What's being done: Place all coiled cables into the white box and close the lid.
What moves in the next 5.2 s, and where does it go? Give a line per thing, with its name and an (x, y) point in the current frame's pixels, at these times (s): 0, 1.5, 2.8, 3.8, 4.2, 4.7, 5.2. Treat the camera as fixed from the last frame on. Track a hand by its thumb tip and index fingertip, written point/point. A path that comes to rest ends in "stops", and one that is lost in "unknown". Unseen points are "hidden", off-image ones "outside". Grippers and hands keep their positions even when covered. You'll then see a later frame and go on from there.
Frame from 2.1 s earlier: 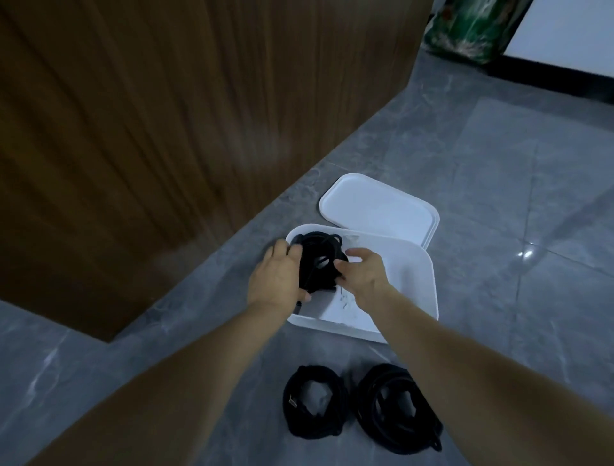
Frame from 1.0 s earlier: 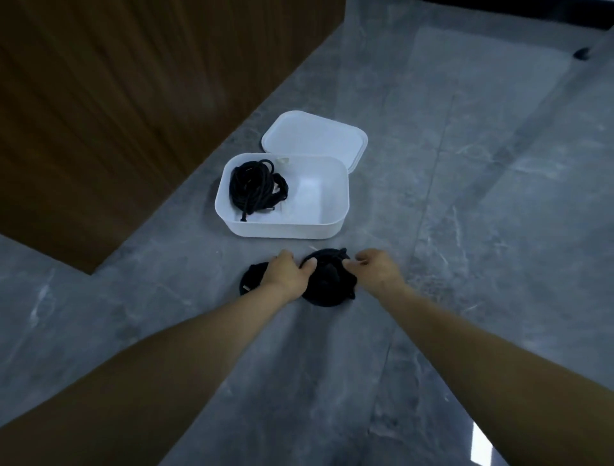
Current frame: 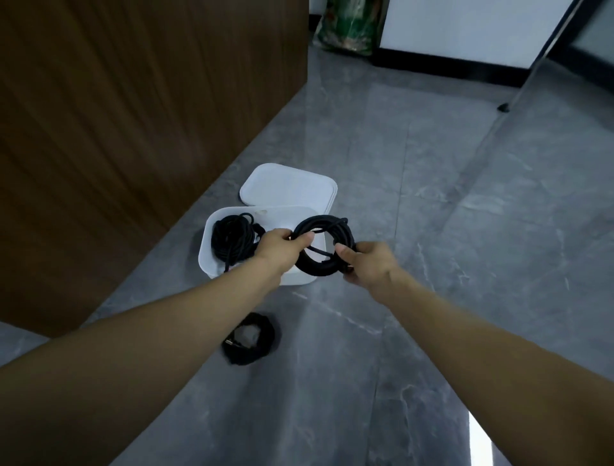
large black cable coil: (322, 245) (296, 240) stops
small black cable coil: (248, 337) (248, 337) (295, 223) (296, 232) stops
white plastic lid: (289, 189) (289, 189) (289, 189) (289, 189) (289, 189) (292, 183) (288, 152)
left hand: (311, 234)/(308, 243) (240, 289)/(240, 279) (280, 224)/(273, 217) (279, 184)/(275, 177) (290, 195)/(291, 192) (297, 202)/(299, 198) (302, 156)/(307, 156)
right hand: (335, 245)/(336, 254) (274, 280)/(272, 278) (315, 223)/(315, 219) (327, 175)/(329, 176) (321, 214)/(317, 207) (320, 206)/(320, 206) (320, 170)/(322, 161)

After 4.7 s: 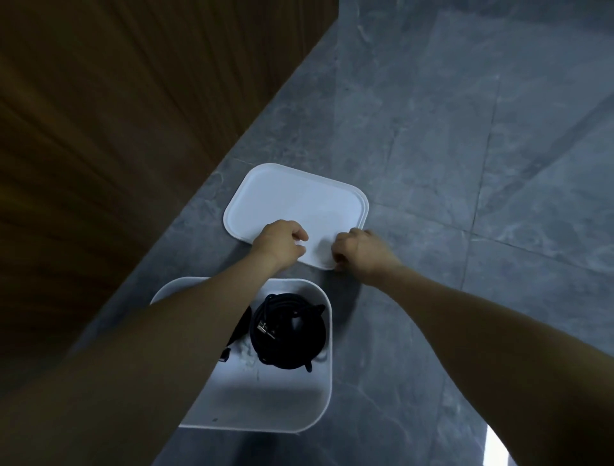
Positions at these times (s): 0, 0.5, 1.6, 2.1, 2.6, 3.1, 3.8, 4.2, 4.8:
white plastic lid: (296, 213) (281, 181) (244, 332) (247, 343) (243, 340) (245, 335) (237, 350) (232, 351) (231, 345)
left hand: (300, 249)/(305, 238) (302, 195)/(312, 193) (179, 313)/(137, 286) (184, 326)/(142, 290) (185, 319)/(145, 282) (189, 315)/(146, 278) (185, 328)/(174, 284) (269, 390)/(240, 304) (267, 381)/(242, 298)
right hand: (336, 257)/(335, 253) (333, 224)/(338, 201) (314, 301)/(320, 302) (318, 315)/(327, 302) (313, 322)/(322, 309) (312, 314)/(319, 299) (309, 330)/(317, 324) (319, 336)/(315, 331) (294, 361)/(306, 296)

